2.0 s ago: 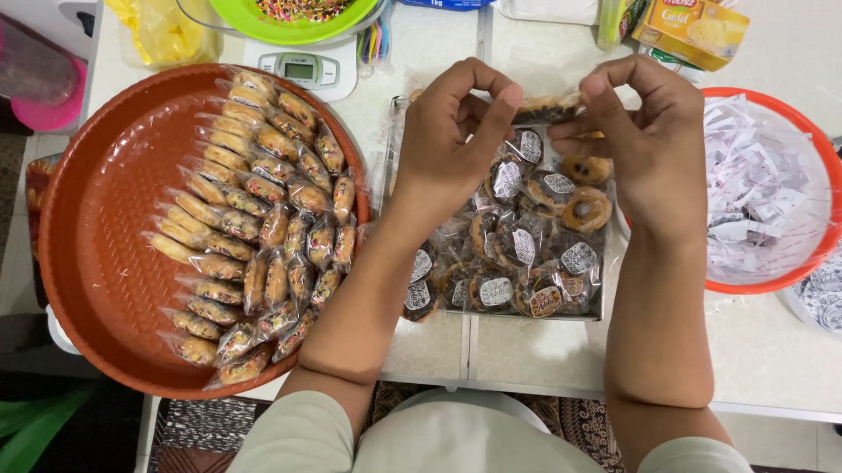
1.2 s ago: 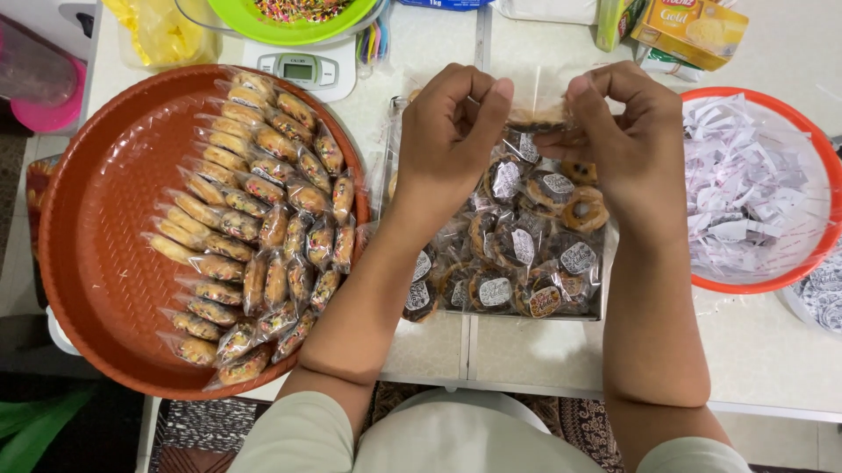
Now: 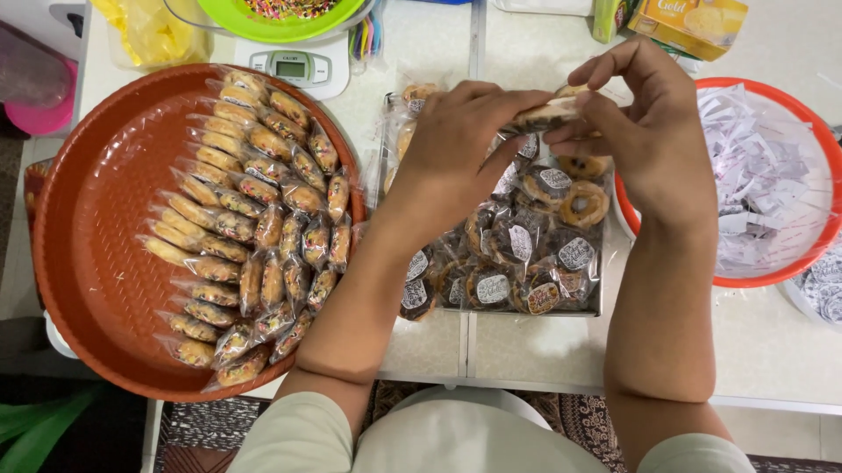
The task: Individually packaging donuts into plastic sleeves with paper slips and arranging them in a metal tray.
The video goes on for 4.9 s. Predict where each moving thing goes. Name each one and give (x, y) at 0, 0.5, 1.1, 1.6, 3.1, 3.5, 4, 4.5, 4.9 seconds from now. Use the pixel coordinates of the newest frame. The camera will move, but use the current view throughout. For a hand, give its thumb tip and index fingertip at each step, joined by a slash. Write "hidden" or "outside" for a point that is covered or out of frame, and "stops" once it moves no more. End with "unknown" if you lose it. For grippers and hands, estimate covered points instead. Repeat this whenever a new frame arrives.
chocolate donut in a clear labelled sleeve: (547, 110) (519, 195) (528, 195) stops
chocolate donut in a clear labelled sleeve: (583, 162) (583, 162) (575, 136) (565, 134) (537, 159) (527, 154) (526, 143) (528, 152) (535, 151)
left hand: (524, 141)/(544, 93) (513, 200)/(522, 165) (505, 177)/(496, 174) (512, 166)/(507, 112) (525, 114)/(528, 130) (536, 124)/(536, 120) (544, 129)/(532, 132) (532, 122)/(520, 128) (531, 117)/(515, 123)
right hand: (578, 93)/(595, 88) (615, 128)/(612, 131) (606, 136)/(591, 134) (620, 122)/(600, 126) (592, 120)/(598, 112) (566, 102)/(567, 73) (560, 99)/(557, 122) (548, 130)/(572, 113) (545, 124)/(559, 122)

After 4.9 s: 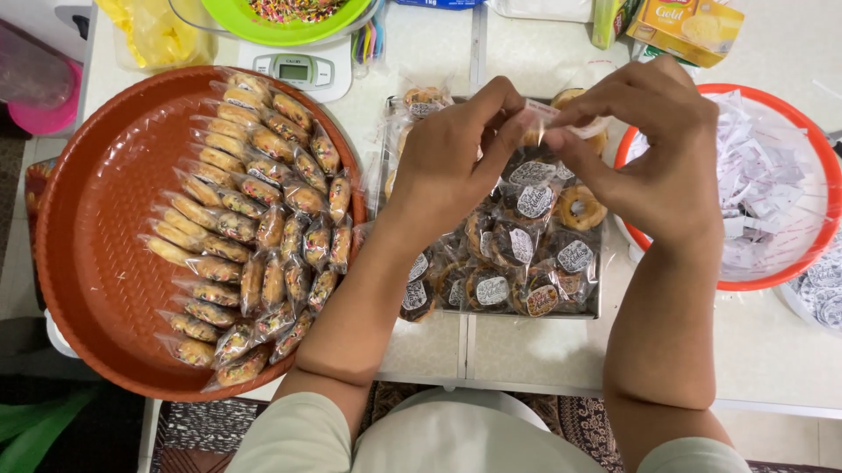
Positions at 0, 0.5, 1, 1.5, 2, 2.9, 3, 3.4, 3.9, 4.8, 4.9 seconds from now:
chocolate donut in a clear labelled sleeve: (534, 152) (525, 157) (521, 158) (525, 163) (520, 160) (522, 159) (522, 159) (531, 160) (533, 181) (473, 118) (474, 119)
thin adhesive backing strip: hidden hidden hidden hidden hidden hidden hidden hidden (588, 156) (690, 171) (697, 166)
left hand: (530, 121)/(514, 126) (537, 127)/(519, 134) (517, 123)/(513, 124) (532, 133)/(521, 136) (526, 127)/(510, 137) (529, 124)/(509, 133) (528, 123)/(507, 135) (542, 136)/(531, 138) (553, 146)/(545, 144) (449, 67)/(455, 85) (450, 68)/(457, 87)
right hand: (544, 127)/(558, 125) (529, 131)/(543, 119) (565, 129)/(580, 144) (554, 129)/(551, 122) (534, 137)/(544, 139) (532, 125)/(547, 127) (532, 122)/(547, 126) (570, 129)/(575, 139) (594, 133)/(597, 144) (696, 168)/(699, 165) (702, 165)/(702, 157)

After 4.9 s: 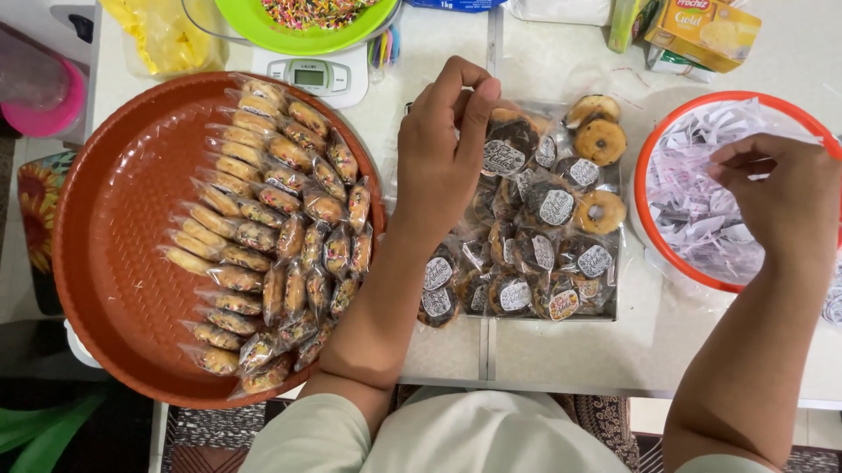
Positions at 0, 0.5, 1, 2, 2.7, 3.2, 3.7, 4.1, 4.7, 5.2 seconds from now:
chocolate donut in a clear labelled sleeve: (509, 139) (516, 142) (519, 143) (523, 141) (528, 144) (534, 148) (541, 144) (542, 145) (550, 126) (560, 121)
thin adhesive backing strip: (710, 171) (780, 149) (761, 113) (797, 139) hidden hidden hidden hidden hidden hidden
left hand: (490, 92)/(490, 106) (502, 94)/(500, 111) (505, 95)/(502, 113) (512, 95)/(505, 114) (518, 99)/(511, 120) (520, 105)/(518, 117) (524, 108)/(519, 115) (524, 108)/(515, 113) (525, 109)/(524, 113) (544, 122)/(539, 118)
right hand: (715, 170)/(716, 162) (785, 164)/(775, 137) (770, 112)/(764, 96) (814, 164)/(813, 138) (783, 216)/(800, 175) (725, 148)/(732, 129) (578, 111)/(589, 122) (577, 115)/(582, 101) (591, 100)/(589, 112) (601, 101)/(593, 113)

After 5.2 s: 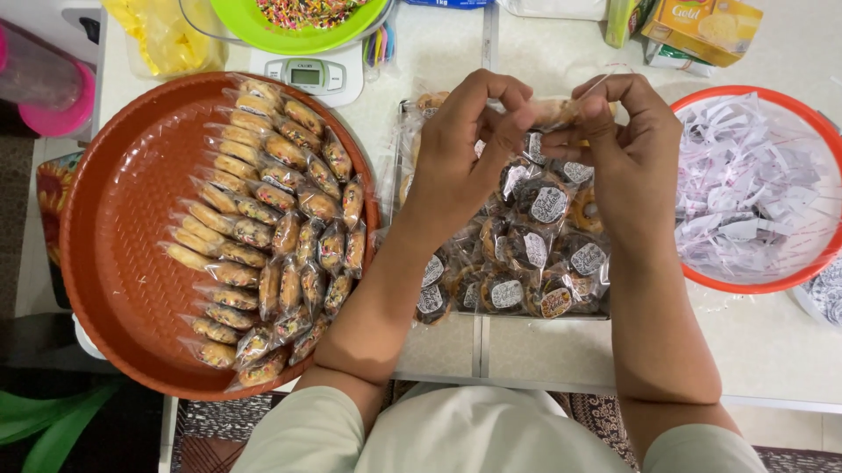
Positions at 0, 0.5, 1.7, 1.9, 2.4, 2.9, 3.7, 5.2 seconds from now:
chocolate donut in a clear labelled sleeve: (546, 114) (545, 111) (550, 103) (553, 105) (554, 107) (546, 123) (563, 128) (570, 143)
left hand: (526, 116)/(524, 111) (515, 106)/(515, 113) (506, 110)/(505, 137) (509, 112)/(506, 142) (510, 124)/(494, 141) (547, 131)/(492, 67) (554, 140)/(542, 74) (515, 122)/(522, 112)
right hand: (589, 94)/(583, 106) (591, 96)/(581, 104) (600, 99)/(592, 128) (603, 104)/(594, 130) (593, 109)/(601, 136) (575, 130)/(592, 151) (576, 136)/(590, 97) (617, 129)/(609, 128)

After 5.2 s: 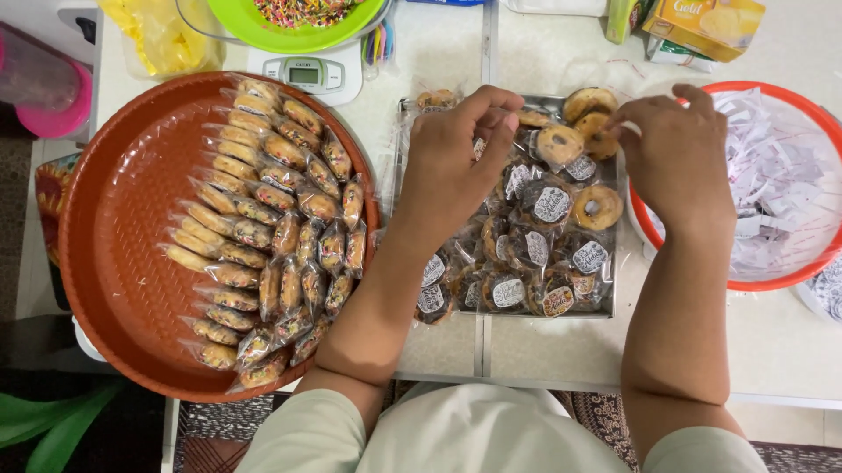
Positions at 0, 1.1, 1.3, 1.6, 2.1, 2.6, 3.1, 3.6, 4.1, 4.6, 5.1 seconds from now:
chocolate donut in a clear labelled sleeve: (597, 134) (603, 121) (610, 112) (627, 96) (562, 194) (560, 130) (588, 129) (565, 160) (560, 161) (553, 157) (550, 152)
left hand: (516, 120)/(523, 109) (532, 139)/(537, 125) (535, 147)/(538, 137) (532, 146)/(535, 135) (551, 156)/(576, 156) (537, 126)/(538, 127) (560, 163)/(563, 109) (547, 131)/(550, 127) (554, 135)/(548, 128) (563, 148)/(547, 144) (551, 143)/(539, 143)
right hand: (619, 126)/(610, 125) (622, 132)/(616, 133) (638, 126)/(633, 120) (635, 104)/(653, 80) (596, 183)/(611, 151) (691, 105)/(647, 70) (602, 130)/(632, 85) (575, 167)/(593, 129) (597, 118)/(614, 125) (594, 118)/(575, 130) (559, 147)/(574, 134)

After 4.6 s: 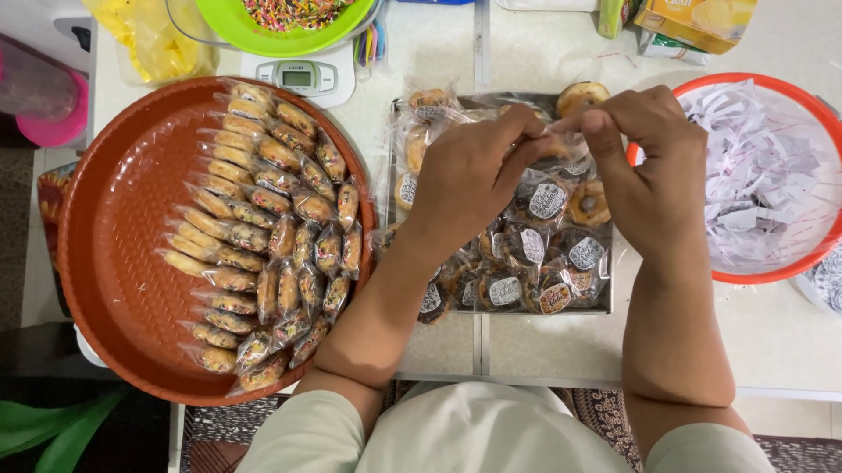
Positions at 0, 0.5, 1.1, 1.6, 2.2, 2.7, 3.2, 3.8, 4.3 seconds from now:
chocolate donut in a clear labelled sleeve: (543, 154) (539, 149) (546, 165) (538, 164) (531, 164) (530, 171) (527, 185) stops
left hand: (552, 145)/(537, 141) (539, 140)/(528, 140) (536, 134)/(530, 134) (539, 140)/(536, 137) (540, 137)/(530, 130) (545, 147)/(540, 141) (546, 152)/(547, 150) (536, 145)/(538, 141) (546, 152)/(533, 139)
right hand: (582, 113)/(565, 126) (549, 144)/(564, 130) (586, 129)/(601, 128) (555, 134)/(559, 132) (538, 137)/(560, 146) (553, 140)/(570, 156) (561, 147)/(575, 167) (591, 132)/(592, 142) (542, 161)/(541, 134)

